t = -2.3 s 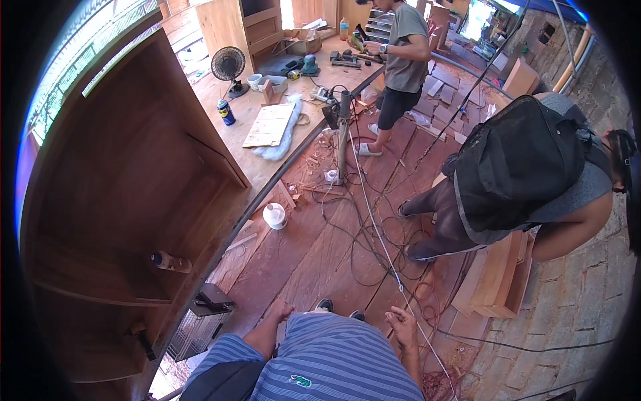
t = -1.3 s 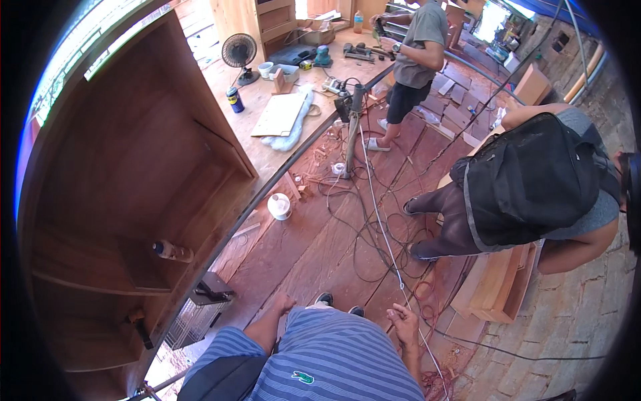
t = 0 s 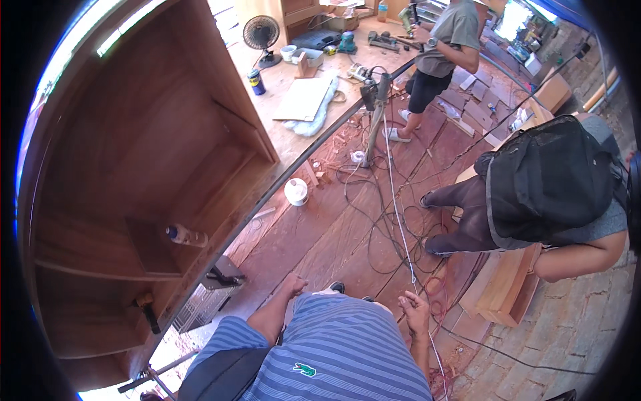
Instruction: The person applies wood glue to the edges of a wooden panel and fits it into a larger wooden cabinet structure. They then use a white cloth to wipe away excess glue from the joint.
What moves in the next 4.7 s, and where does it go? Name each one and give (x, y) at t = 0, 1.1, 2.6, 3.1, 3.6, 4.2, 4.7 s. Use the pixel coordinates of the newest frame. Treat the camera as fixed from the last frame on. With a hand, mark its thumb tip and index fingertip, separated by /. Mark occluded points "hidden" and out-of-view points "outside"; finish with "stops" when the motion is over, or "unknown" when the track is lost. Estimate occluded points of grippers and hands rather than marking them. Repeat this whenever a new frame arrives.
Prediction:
small pale wooden board: (301, 99) (301, 99) (303, 100) (285, 110) (286, 116) (284, 120) (289, 113)
white fluffy cloth: (317, 118) (317, 118) (324, 105) (349, 40) (362, 55) (357, 65) (363, 63)
left hand: (308, 282)/(304, 286) (285, 140)/(283, 149) (282, 126)/(282, 128) (267, 141)/(262, 143) (273, 149)/(269, 152) (272, 154)/(269, 156) (277, 148)/(277, 151)
right hand: (403, 299)/(406, 292) (408, 214)/(409, 209) (318, 122)/(318, 121) (367, 40)/(363, 33) (386, 51)/(383, 47) (369, 65)/(372, 73) (392, 78)/(396, 77)

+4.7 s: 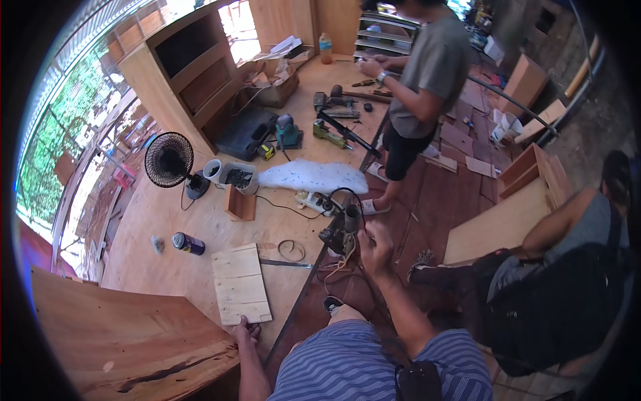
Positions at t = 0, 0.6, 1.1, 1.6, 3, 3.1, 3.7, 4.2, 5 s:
left hand: (245, 316)/(246, 317) (234, 305)/(244, 315) (245, 311)/(246, 315) (307, 354)/(301, 354) (326, 383)/(319, 379) (328, 383)/(320, 379) (327, 399)/(320, 397) (331, 398)/(323, 395) (337, 399)/(330, 396)
right hand: (363, 233)/(369, 228) (395, 381)/(398, 382) (405, 391)/(407, 391) outside outside outside outside outside outside

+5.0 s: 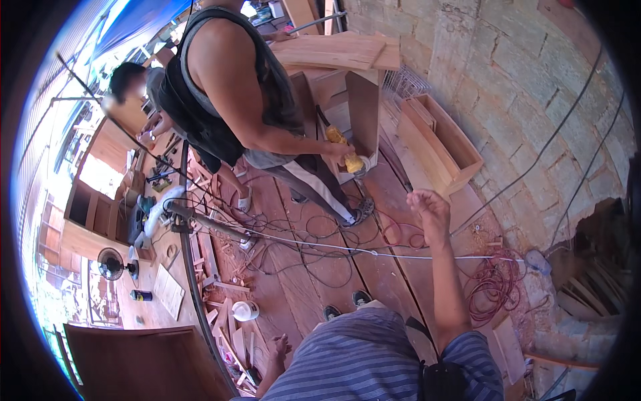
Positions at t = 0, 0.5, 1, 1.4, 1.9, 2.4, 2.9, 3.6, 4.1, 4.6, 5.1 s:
large wooden panel: (330, 52) (330, 52) (330, 52) (325, 44) (357, 129) (314, 252) (223, 305) (190, 304) (154, 290) (138, 291) (135, 284)
left hand: (285, 333)/(284, 336) (285, 333)/(286, 336) (301, 308)/(304, 307) (330, 293)/(331, 285) (316, 309)/(315, 303) (306, 264)/(318, 256) (267, 335)/(265, 325) (225, 340)/(214, 332) (178, 319)/(171, 313) (162, 315)/(150, 309) (164, 311)/(147, 311)
right hand: (415, 196)/(413, 193) (406, 135)/(410, 131) (426, 83)/(448, 74) (350, 54)/(376, 29) (390, 78)/(394, 73) (395, 225)/(396, 192) (305, 308)/(301, 279) (237, 295)/(233, 266) (201, 257)/(195, 242) (173, 270)/(169, 263) (165, 281)/(162, 276)

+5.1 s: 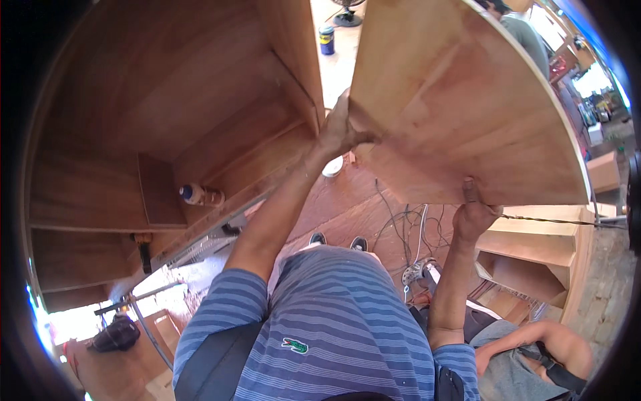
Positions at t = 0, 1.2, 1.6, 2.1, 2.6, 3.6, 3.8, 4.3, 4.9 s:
large wooden panel: (461, 115) (431, 114) (446, 100) (453, 117) (449, 121) (460, 143) (461, 141) (463, 139) (453, 128)
wood glue bottle with blue cap: (202, 195) (202, 195) (194, 205) (201, 205) (156, 177) hidden hidden hidden hidden
left hand: (380, 131)/(361, 88) (243, 196)/(252, 195) (185, 210)/(191, 201) (190, 198)/(195, 196) (119, 206)/(132, 147) unknown
right hand: (468, 180)/(473, 174) (481, 186)/(505, 170) (475, 195)/(498, 180) (466, 204)/(476, 198) (466, 196)/(476, 189) (466, 181)/(472, 171) (466, 181)/(473, 171) (469, 181)/(476, 169) (469, 184)/(478, 174)

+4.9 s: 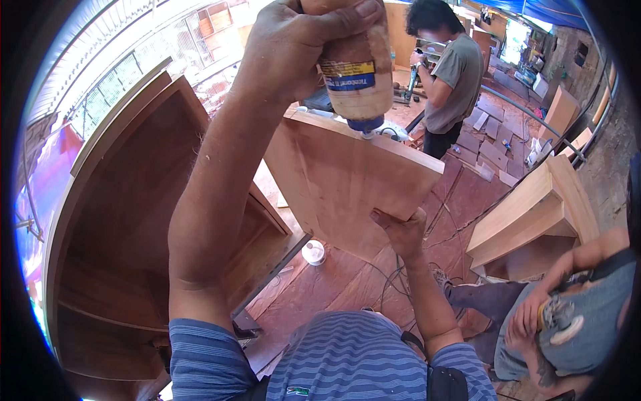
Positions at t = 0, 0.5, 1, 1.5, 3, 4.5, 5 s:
large wooden panel: (346, 185) (349, 187) (352, 192) (372, 192) (343, 189) (354, 181) (355, 182)
wood glue bottle with blue cap: (356, 60) (408, 67) (400, 71) (353, 86) (225, 281) (218, 279) (218, 279)
left hand: (378, 3)/outside (449, 16)/(433, 8) (445, 10)/(425, 2) (306, 15)/(313, 17) (222, 282)/(226, 276) (197, 270)/(194, 269) (197, 271)/(193, 272)
right hand: (374, 214)/(379, 205) (372, 214)/(376, 205) (371, 218)/(376, 209) (390, 215)/(395, 206) (398, 204)/(413, 178) (369, 228)/(379, 215) (370, 226)/(380, 212)

